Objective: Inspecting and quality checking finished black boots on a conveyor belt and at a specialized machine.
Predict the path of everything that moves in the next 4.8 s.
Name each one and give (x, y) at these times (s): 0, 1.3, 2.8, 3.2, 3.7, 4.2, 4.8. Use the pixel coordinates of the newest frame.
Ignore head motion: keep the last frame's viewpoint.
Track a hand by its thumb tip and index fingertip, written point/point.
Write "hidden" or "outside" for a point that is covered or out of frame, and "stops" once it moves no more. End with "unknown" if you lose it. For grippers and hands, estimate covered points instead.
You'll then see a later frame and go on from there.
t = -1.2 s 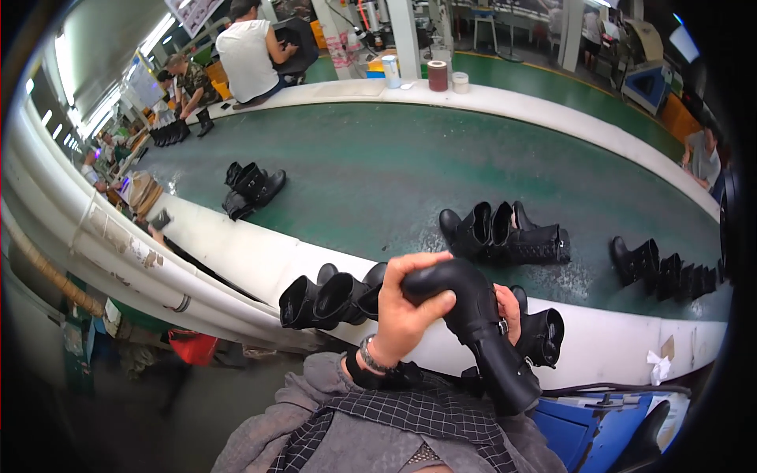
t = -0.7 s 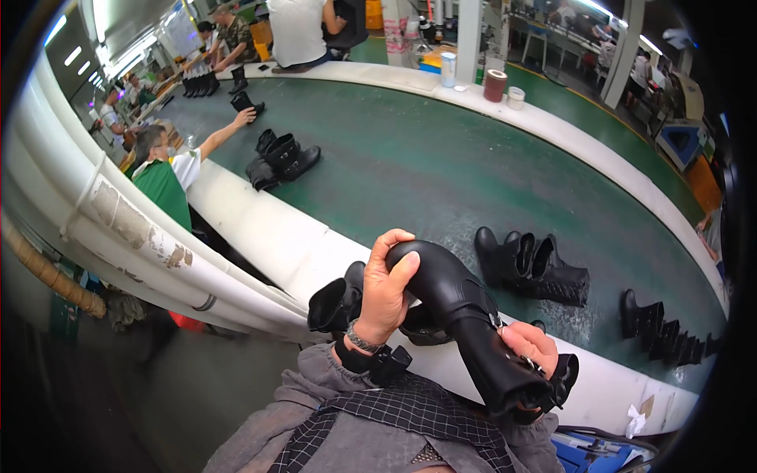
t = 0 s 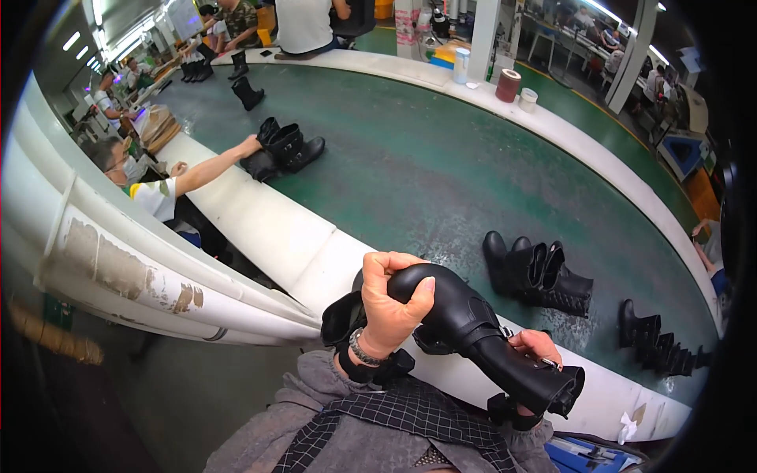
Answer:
black buckled leather boot: (477, 331) (443, 204) hidden hidden hidden hidden hidden
black leather boot: (431, 341) (431, 341) (431, 341) (458, 334) (446, 344) (391, 298) (380, 296)
black quilted leather boot: (510, 267) (510, 267) (510, 267) (510, 267) (510, 267) (510, 267) (491, 249)
black leather boot: (402, 311) (402, 311) (402, 311) (402, 311) (404, 310) (355, 287) (353, 282)
left hand: (429, 280)/(403, 263) (393, 314)/(388, 289) (387, 375)/(390, 359) (368, 361)/(351, 341) (367, 343)/(367, 328) (340, 326)/(340, 314) (367, 329)/(375, 334)
right hand: (514, 362)/(527, 333) (451, 194)/(462, 205) (480, 394)/(489, 371) (442, 350)/(454, 331) (471, 334)/(477, 324) (407, 290)/(425, 283) (479, 270)/(495, 265)

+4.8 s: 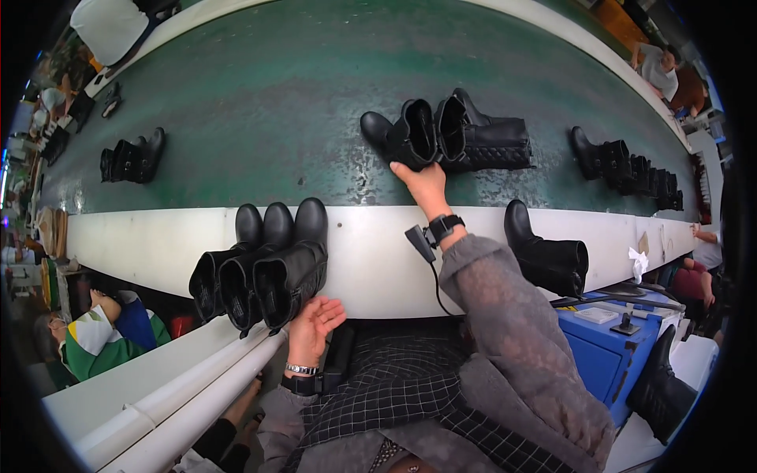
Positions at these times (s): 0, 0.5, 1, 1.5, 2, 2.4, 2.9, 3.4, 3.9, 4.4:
black leather boot: (293, 267) (293, 267) (293, 267) (293, 267) (298, 268) (323, 266) (310, 277) (323, 277) (265, 277) (288, 263)
black quilted leather boot: (401, 136) (412, 201) (457, 252) (466, 245) (461, 246) (458, 242) (458, 249) (459, 252) (463, 250) (471, 255)
left hand: (313, 299)/(325, 298) (353, 270)/(359, 259) (408, 263)/(399, 236) (413, 287)/(397, 257) (336, 289)/(305, 277) (337, 276)/(306, 267) (357, 280)/(343, 269) (375, 288)/(366, 275) (292, 322)/(305, 296) (305, 264)/(288, 246)
right hand: (401, 165)/(418, 150) (451, 208)/(435, 197) (488, 266)/(470, 252) (487, 280)/(466, 245) (473, 258)/(460, 251) (473, 250)/(455, 250) (475, 255)/(454, 253) (478, 263)/(458, 257) stops

